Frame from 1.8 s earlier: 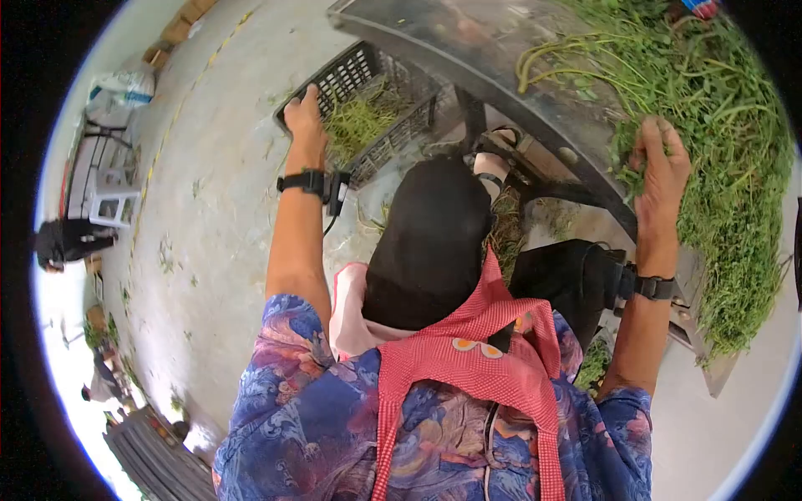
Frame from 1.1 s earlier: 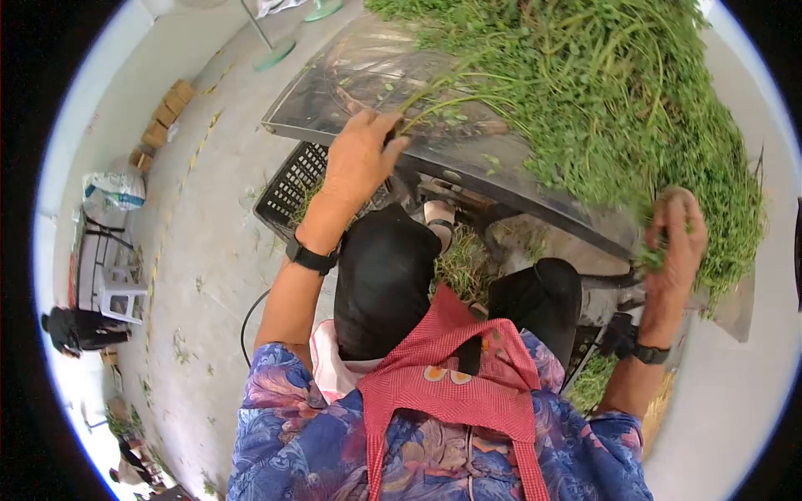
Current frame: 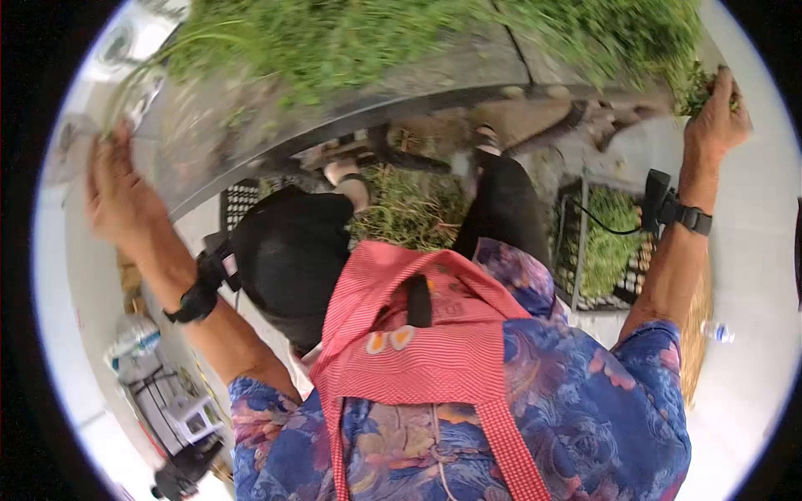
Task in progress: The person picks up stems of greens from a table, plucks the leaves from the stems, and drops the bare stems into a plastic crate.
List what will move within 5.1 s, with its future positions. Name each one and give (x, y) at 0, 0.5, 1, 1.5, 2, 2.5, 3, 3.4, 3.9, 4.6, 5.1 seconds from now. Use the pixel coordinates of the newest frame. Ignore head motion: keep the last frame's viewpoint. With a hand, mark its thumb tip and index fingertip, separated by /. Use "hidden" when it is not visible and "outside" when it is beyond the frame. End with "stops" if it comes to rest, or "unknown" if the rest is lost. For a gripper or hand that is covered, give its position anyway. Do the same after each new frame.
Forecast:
bunch of long green stems: (175, 53) (276, 5) (335, 92) (399, 158) (259, 48) (201, 44) (278, 17) (291, 12) (310, 2) outside (350, 11)
right hand: (723, 76)/(719, 72) (661, 201)/(681, 182) (506, 118)/(475, 69) (351, 262)/(337, 245) (129, 33)/(160, 25) (386, 22)/(376, 9) outside (265, 44)/(254, 32) outside outside outside

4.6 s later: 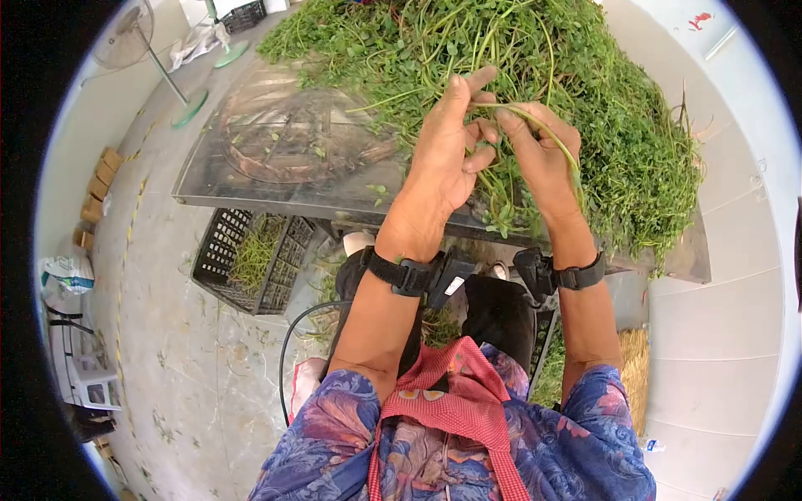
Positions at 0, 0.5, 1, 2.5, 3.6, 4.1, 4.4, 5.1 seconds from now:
bunch of long green stems: (495, 125) (491, 136) (460, 113) (480, 132) (488, 120) (473, 118) (477, 118) (447, 136)
left hand: (449, 78)/(489, 80) (476, 93)/(487, 100) (449, 90)/(448, 87) (488, 101)/(493, 105) (464, 90)/(478, 95) (448, 85)/(460, 91) (469, 90)/(480, 98) (375, 83)/(393, 85)
right hand: (499, 119)/(496, 108) (534, 126)/(517, 135) (496, 154)/(482, 162) (495, 132)/(497, 146) (561, 134)/(517, 130) (527, 143)/(508, 166) (515, 140)/(490, 156) (531, 169)/(508, 158)

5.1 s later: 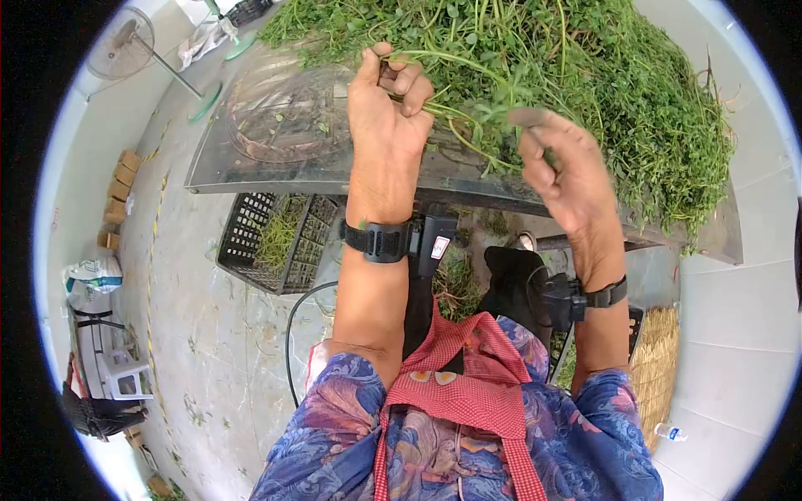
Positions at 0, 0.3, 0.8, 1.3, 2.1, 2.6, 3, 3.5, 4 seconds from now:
bunch of long green stems: (449, 98) (453, 95) (452, 102) (464, 100) (464, 104) (464, 92) (481, 44) (470, 43) (466, 69)
handful of plucked green leaves: hidden hidden hidden hidden hidden (612, 92) (585, 87) (551, 84) hidden
left hand: (365, 50)/(383, 50) (382, 45)/(401, 50) (380, 50)/(394, 54) (398, 51)/(424, 58) (394, 57)/(415, 61) (410, 51)/(412, 62) outside/(418, 2) outside/(417, 3) (412, 25)/(422, 35)
right hand: (542, 127)/(516, 116) (493, 111)/(479, 105) (516, 131)/(506, 140) (490, 133)/(502, 142) (515, 119)/(514, 110) (601, 79)/(596, 89) (524, 65)/(509, 60) (539, 42)/(518, 43) (545, 49)/(535, 53)

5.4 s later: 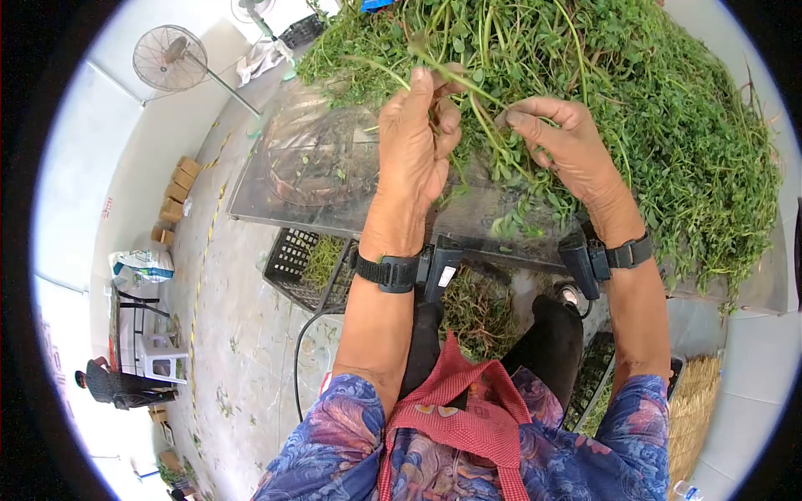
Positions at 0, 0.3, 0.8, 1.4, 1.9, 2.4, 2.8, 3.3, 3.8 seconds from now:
bunch of long green stems: (464, 93) (461, 103) (422, 110) (426, 94) (387, 102) (399, 103) (400, 106) (382, 118) (385, 121)
handful of plucked green leaves: (541, 148) (552, 136) (567, 118) (526, 162) (513, 151) (501, 142) (492, 135) (620, 118) (558, 108)
left hand: (417, 73)/(454, 76) (429, 74)/(455, 87) (358, 79)/(391, 83) (371, 76)/(409, 81) (349, 82)/(383, 89) (354, 89)/(385, 87) (359, 86)/(387, 91) (343, 90)/(358, 95) (352, 87)/(362, 95)
right hand: (516, 114)/(504, 117) (505, 129)/(501, 132) (567, 82)/(551, 85) (490, 99)/(480, 123) (540, 85)/(534, 100) (462, 139)/(469, 135) (497, 104)/(497, 114) (618, 71)/(603, 68) (504, 106)/(511, 92)

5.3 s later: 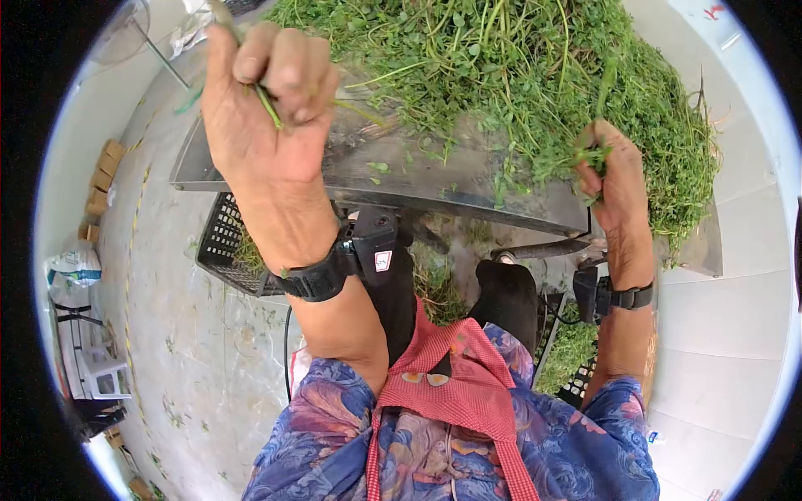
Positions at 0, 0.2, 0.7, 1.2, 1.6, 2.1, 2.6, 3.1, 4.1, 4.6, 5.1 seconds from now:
bunch of long green stems: (269, 94) (291, 85) (421, 43) (238, 86) (252, 77) (325, 49) (353, 53) (351, 51) (347, 95) (361, 93) (387, 59)
handful of plucked green leaves: (589, 158) (559, 155) (503, 119) (510, 72) (500, 87) (485, 108) (470, 130) (479, 131) hidden hidden hidden
thin leafy green stem: hidden hidden (369, 75) (369, 75) (382, 72) (367, 37) (402, 89) (409, 74) hidden hidden hidden
left hand: (217, 27)/(242, 74) (249, 9)/(297, 37) (450, 33)/(474, 61) (211, 55)/(258, 70) (248, 50)/(282, 49) (358, 28)/(371, 32) (400, 40)/(406, 50) (369, 29)/(387, 41) (320, 17)/(339, 55) (350, 22)/(354, 69) (398, 19)/(435, 46)
right hand: (604, 122)/(589, 140) (566, 114)/(546, 135) (494, 94)/(491, 119) (514, 31)/(506, 50) (418, 66)/(422, 59) (440, 23)/(442, 32) (444, 109)/(456, 113) (473, 111)/(474, 119) (658, 319)/(667, 318) (607, 182)/(599, 149) (618, 114)/(608, 109)

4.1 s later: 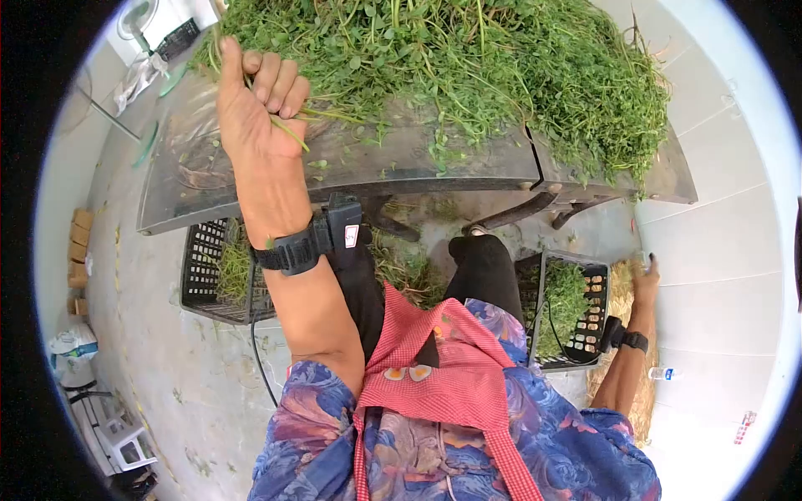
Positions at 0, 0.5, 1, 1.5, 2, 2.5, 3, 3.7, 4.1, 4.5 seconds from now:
bunch of long green stems: (266, 103) (279, 98) (294, 61) (364, 49) (372, 57) (351, 56) (370, 65) (298, 68) (302, 63) (332, 66)
branched leafy green sprig: hidden hidden (497, 46) (431, 83) (410, 87) (383, 74) (393, 128) (333, 94) (351, 80) (388, 95)
left hand: (230, 41)/(251, 69) (257, 38)/(268, 78) (296, 23)/(335, 37) (400, 38)/(409, 38) (411, 60)/(412, 66) (384, 46)/(395, 54) (400, 71)/(407, 72) (317, 44)/(330, 42) (321, 36)/(336, 35) (364, 40)/(371, 42)
right hand: (641, 255)/(650, 252) (547, 126)/(528, 95) (530, 52)/(520, 51) (446, 40)/(436, 54) (431, 39)/(424, 35) (413, 35)/(399, 32) (412, 50)/(404, 37) (406, 210)/(397, 198) (369, 45)/(367, 66) (374, 62)/(367, 73)

